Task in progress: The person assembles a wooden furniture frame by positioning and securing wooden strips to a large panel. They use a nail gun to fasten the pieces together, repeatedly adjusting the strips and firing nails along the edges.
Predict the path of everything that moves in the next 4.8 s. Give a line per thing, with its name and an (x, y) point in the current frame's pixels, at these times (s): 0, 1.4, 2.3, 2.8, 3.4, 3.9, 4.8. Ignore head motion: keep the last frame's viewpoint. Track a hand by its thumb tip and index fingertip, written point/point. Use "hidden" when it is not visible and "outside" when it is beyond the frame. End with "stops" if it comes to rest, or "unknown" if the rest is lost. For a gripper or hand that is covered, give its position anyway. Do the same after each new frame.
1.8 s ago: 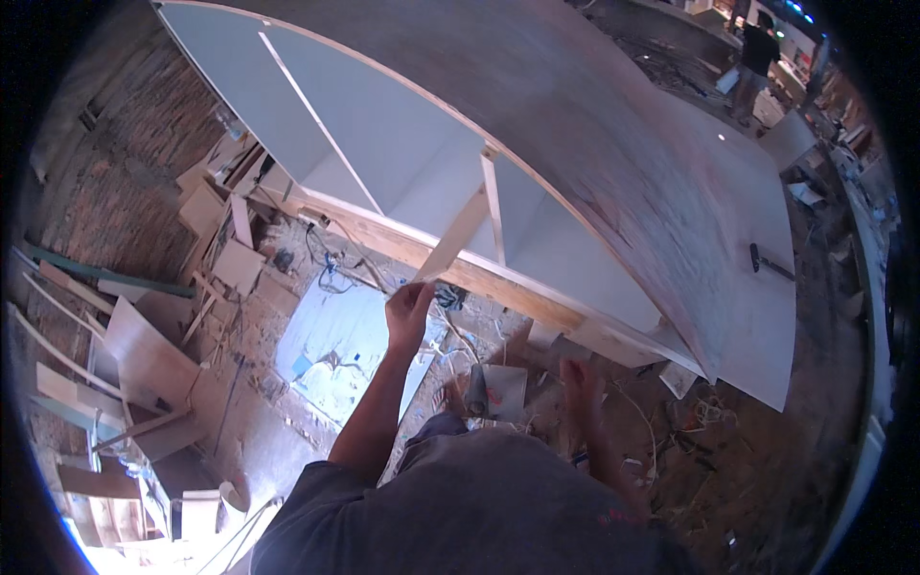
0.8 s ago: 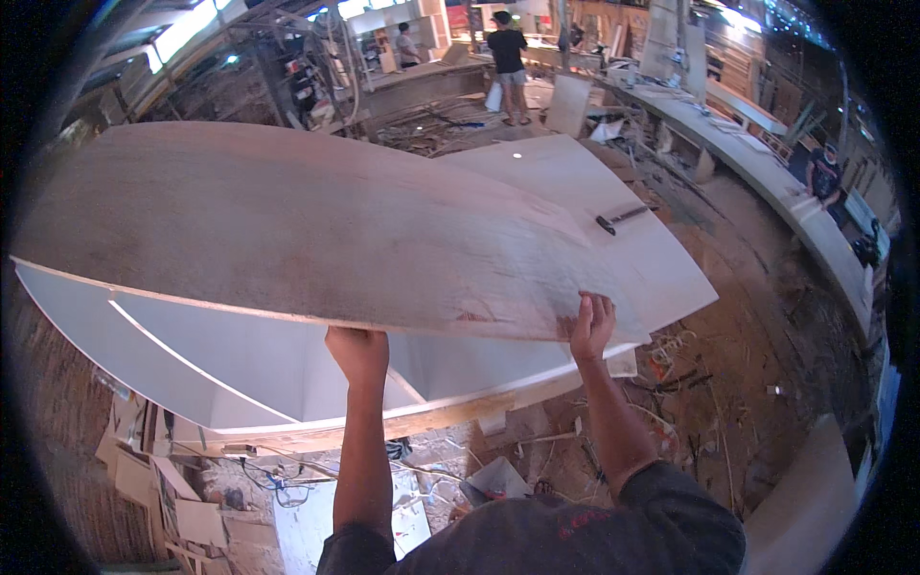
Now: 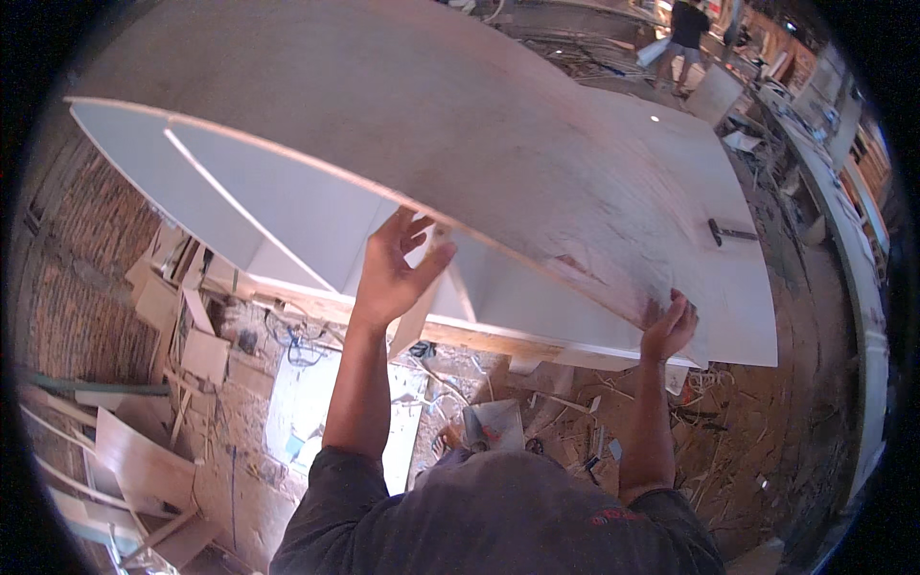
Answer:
long narrow wooden strip: (414, 319) (403, 303) (555, 259) (560, 265) (542, 232) (551, 233) (547, 270)
large brown plywood panel: (417, 115) (342, 122) stops
left hand: (444, 239)/(434, 208) (432, 431)/(436, 417) (396, 475)/(392, 475) (416, 436)/(414, 431) (413, 372)/(410, 362) (480, 347)/(454, 275) (524, 319)/(490, 241)
right hand: (679, 299)/(673, 293) (397, 320)/(410, 317) (488, 259)/(548, 264) (491, 259)/(553, 269) (484, 250)/(530, 245) (481, 248)/(520, 241) (484, 241)/(528, 242)

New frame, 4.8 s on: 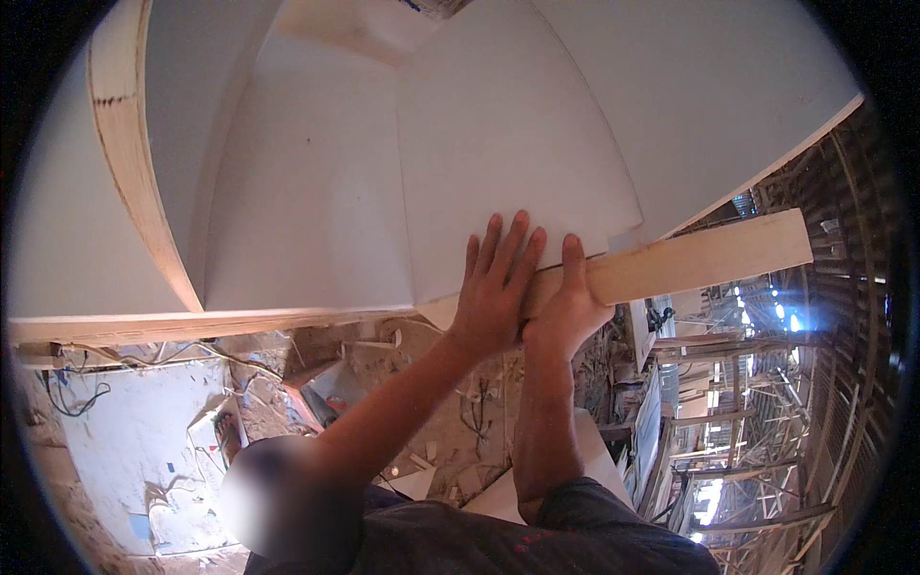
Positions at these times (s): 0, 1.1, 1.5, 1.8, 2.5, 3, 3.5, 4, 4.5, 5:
long narrow wooden strip: (625, 275) (618, 251) (608, 248) (615, 250) (617, 250) (432, 311) (311, 250) (297, 246) (365, 298) (365, 298)
large brown plywood panel: (690, 93) (690, 93) (690, 93) (690, 93) (690, 93) (633, 143) (599, 104) (581, 52) (554, 73) (527, 165)
left hand: (542, 302)/(538, 227) (533, 278)/(539, 218) (511, 271)/(521, 220) (520, 266)/(529, 216) (508, 278)/(532, 228) (384, 272)/(409, 251) (273, 201)/(287, 185) (236, 221)/(255, 161) (483, 353)/(486, 329) (521, 285)/(520, 254)
right hand: (569, 238)/(586, 239) (653, 281)/(645, 272) (616, 220)/(596, 209) (616, 217)/(594, 209) (600, 199)/(574, 196) (590, 191)/(555, 185) (579, 181)/(554, 178) (580, 177)/(553, 174) (596, 196)/(573, 191) (534, 296)/(543, 286)

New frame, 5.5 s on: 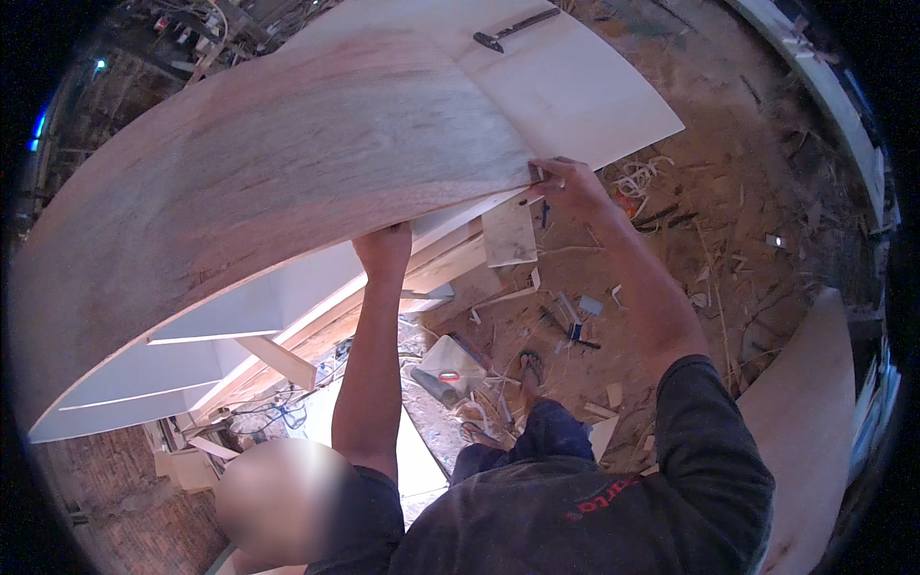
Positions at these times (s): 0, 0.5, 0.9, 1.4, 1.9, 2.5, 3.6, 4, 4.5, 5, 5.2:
long narrow wooden strip: (276, 358) (276, 358) (276, 358) (276, 358) (276, 358) (276, 358) (276, 358) (291, 350) (220, 438) (118, 381) (124, 377)
large brown plywood panel: (266, 180) (261, 171) (266, 174) (248, 192) (244, 192) (231, 199) (237, 206) (241, 205) (217, 212) (214, 224) (227, 226)
left hand: (402, 206)/(386, 196) (402, 190)/(384, 182) (400, 214)/(387, 206) (400, 222)/(381, 217) (400, 217)/(383, 214) (418, 226)/(400, 220) (252, 366)/(244, 394) (283, 333)/(288, 342) (279, 383)/(265, 395) (206, 362)/(191, 370) (206, 358)/(186, 366)
right hand: (536, 193)/(533, 164) (542, 177)/(544, 154) (540, 190)/(534, 152) (532, 193)/(518, 149) (533, 195)/(521, 152) (536, 185)/(519, 147) (534, 185)/(520, 145) (551, 181)/(530, 145) (543, 180)/(536, 149) (552, 195)/(536, 157) (562, 197)/(545, 160)

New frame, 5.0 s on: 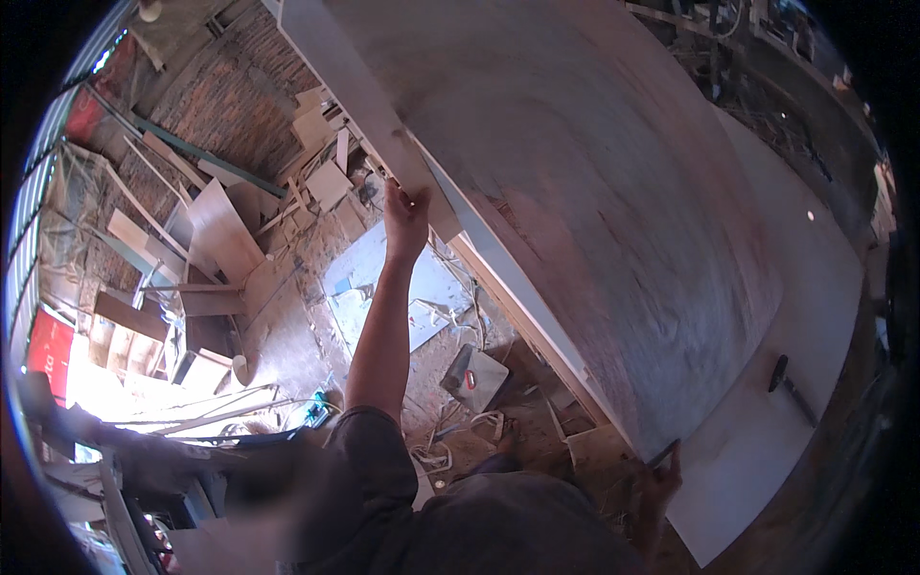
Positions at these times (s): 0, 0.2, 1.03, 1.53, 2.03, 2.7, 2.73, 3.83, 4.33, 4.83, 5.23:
long narrow wooden strip: (367, 108) (371, 116) (374, 124) (370, 127) (370, 129) (363, 135) (362, 135) (360, 135) (368, 136) (370, 137) (424, 257)
large brown plywood panel: (561, 158) (563, 170) (575, 166) (574, 165) (581, 163) (579, 176) (578, 175) (584, 176) (579, 175) (582, 181) (594, 183)
left hand: (426, 191)/(413, 176) (430, 190)/(415, 171) (442, 182)/(435, 175) (440, 180)/(431, 172) (439, 180)/(430, 170) (438, 182)/(423, 169) (436, 182)/(422, 169) (438, 171)/(426, 163) (447, 173)/(429, 161) (444, 170)/(430, 162) (436, 235)/(437, 234)
right hand: (643, 465)/(677, 444) (643, 472)/(676, 450) (643, 466)/(678, 449) (644, 466)/(672, 445) (655, 461)/(678, 440) (651, 467)/(677, 441) (651, 466)/(677, 441) (662, 458)/(684, 432) stops

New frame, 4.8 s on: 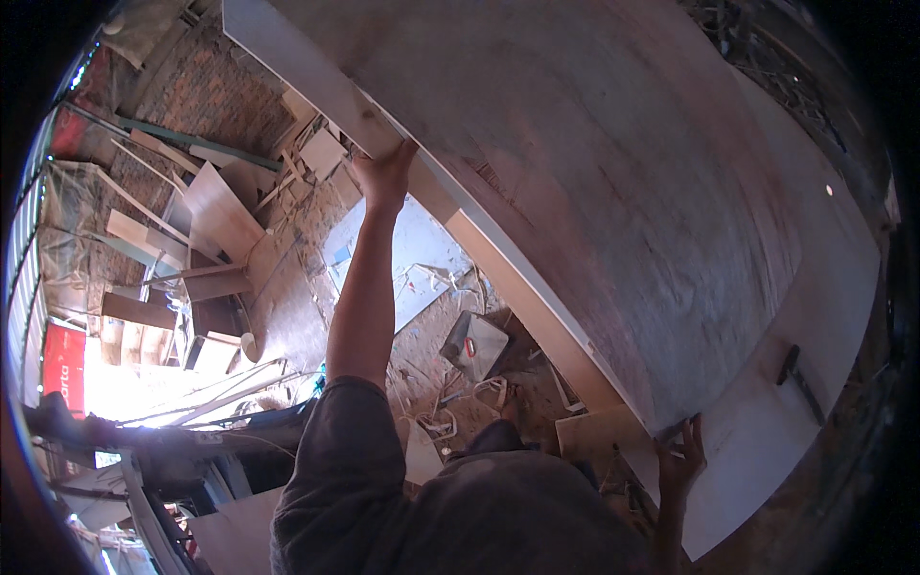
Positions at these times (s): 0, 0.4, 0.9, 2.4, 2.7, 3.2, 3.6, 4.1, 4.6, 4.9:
long narrow wooden strip: (345, 108) (415, 225) (436, 227) (506, 395) stops
large brown plywood panel: (568, 144) (581, 145) (605, 175) (595, 142) (577, 100) (576, 96) (597, 159) stops
left hand: (411, 140)/(396, 132) (406, 212)/(409, 210) (483, 243)/(473, 233) (639, 369)/(605, 322) (648, 368)/(614, 319) (650, 374)/(619, 321) (611, 392)/(583, 335) (525, 397)/(513, 376) (546, 407)/(537, 387) (541, 411)/(534, 395)

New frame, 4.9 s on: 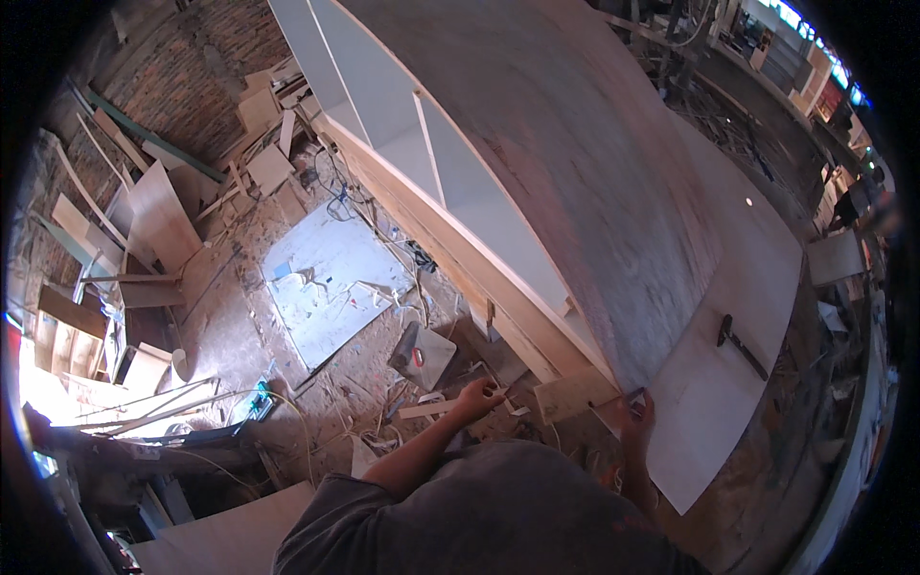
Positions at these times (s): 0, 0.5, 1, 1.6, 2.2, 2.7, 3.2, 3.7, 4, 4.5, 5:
large brown plywood panel: (553, 151) (553, 151) (553, 151) (541, 121) (555, 135) (583, 225) (585, 231) (592, 227) (586, 225) (575, 210) (580, 193)
short wide plywood piece: (571, 395) (571, 395) (571, 395) (571, 395) (571, 395) (571, 395) (571, 395) (571, 395) (571, 395) (583, 395) (589, 486)
left hand: (503, 399)/(493, 386) (463, 402)/(456, 391) (447, 401)/(442, 397) (530, 304)/(551, 321) (535, 323)/(572, 337) (556, 334)/(577, 338) (588, 348)/(581, 339) (588, 347)/(576, 338) (584, 344)/(575, 337) stops
right hand: (620, 401)/(643, 387) (578, 418)/(581, 421) (576, 422)/(582, 420) (633, 390)/(643, 382) (637, 378)/(631, 378) (641, 372)/(633, 379) (614, 399)/(648, 375) (621, 404)/(648, 379) (610, 423)/(627, 409) (565, 406)/(556, 408) (587, 496)/(584, 496)

